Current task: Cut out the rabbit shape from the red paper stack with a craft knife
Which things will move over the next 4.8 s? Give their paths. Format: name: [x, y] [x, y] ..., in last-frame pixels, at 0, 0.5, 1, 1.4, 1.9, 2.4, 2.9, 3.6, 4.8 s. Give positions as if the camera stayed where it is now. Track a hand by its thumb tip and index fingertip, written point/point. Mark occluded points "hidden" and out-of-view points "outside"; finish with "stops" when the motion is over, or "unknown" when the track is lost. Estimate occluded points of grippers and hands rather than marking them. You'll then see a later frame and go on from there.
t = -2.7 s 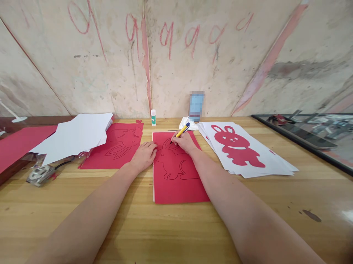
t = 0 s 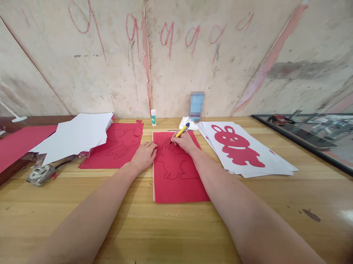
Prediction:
yellow and blue craft knife: [181, 131] [181, 131] [181, 131] [181, 131] [180, 131] [180, 131] [188, 129] stops
left hand: [155, 149]/[159, 148] [155, 149]/[159, 148] [156, 149]/[159, 148] [156, 149]/[159, 148] [155, 149]/[159, 148] [156, 149]/[159, 148] [155, 149]/[158, 148] [155, 149]/[158, 148] [160, 137]/[162, 136]
right hand: [172, 139]/[174, 140] [172, 140]/[174, 140] [172, 140]/[173, 140] [172, 140]/[174, 140] [171, 141]/[174, 140] [171, 140]/[173, 141] [175, 134]/[178, 134] [176, 133]/[178, 133] [174, 135]/[176, 134]

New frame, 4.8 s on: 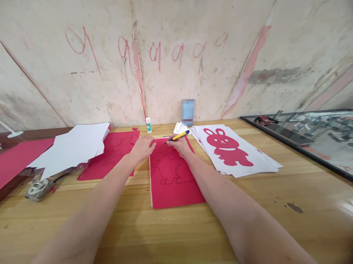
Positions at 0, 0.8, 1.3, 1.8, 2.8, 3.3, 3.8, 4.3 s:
right hand: [167, 142]/[169, 140] [166, 145]/[167, 146] stops

